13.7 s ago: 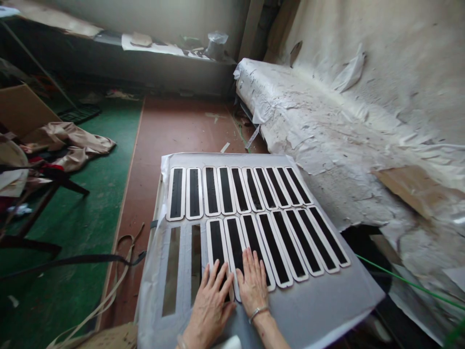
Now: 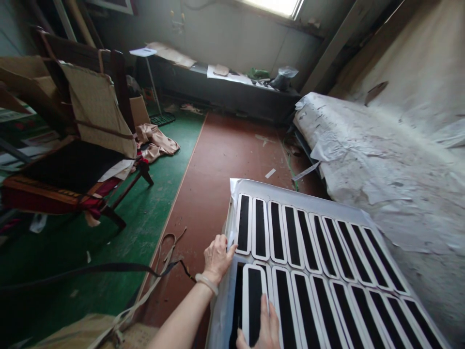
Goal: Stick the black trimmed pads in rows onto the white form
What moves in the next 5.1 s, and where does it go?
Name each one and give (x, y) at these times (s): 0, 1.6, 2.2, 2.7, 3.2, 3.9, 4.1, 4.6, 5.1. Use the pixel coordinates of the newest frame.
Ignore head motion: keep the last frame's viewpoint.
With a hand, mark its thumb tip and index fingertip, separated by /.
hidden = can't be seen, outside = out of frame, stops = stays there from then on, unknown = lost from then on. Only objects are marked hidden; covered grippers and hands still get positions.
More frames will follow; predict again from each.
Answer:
black pad with white trim: (255, 306) (240, 319) (239, 288) stops
left hand: (235, 244)/(228, 246) (234, 288)/(244, 277) (237, 231)/(232, 230) (233, 224)/(230, 230) (233, 222)/(227, 229) (229, 222)/(224, 229) (229, 222)/(225, 230) (235, 210)/(228, 217) (230, 206)/(232, 213)
right hand: (252, 328)/(266, 295) (242, 334)/(244, 302) unknown

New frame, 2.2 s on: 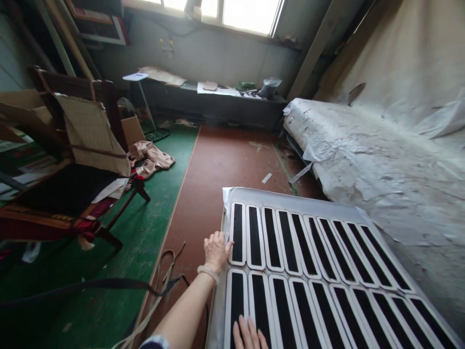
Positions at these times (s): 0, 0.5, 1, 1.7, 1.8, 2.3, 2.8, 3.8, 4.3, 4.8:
left hand: (230, 241)/(225, 241) (225, 234)/(223, 241) (224, 232)/(220, 240) (221, 233)/(216, 241) (220, 233)/(217, 241) (226, 219)/(220, 227) (221, 216)/(225, 223) unknown

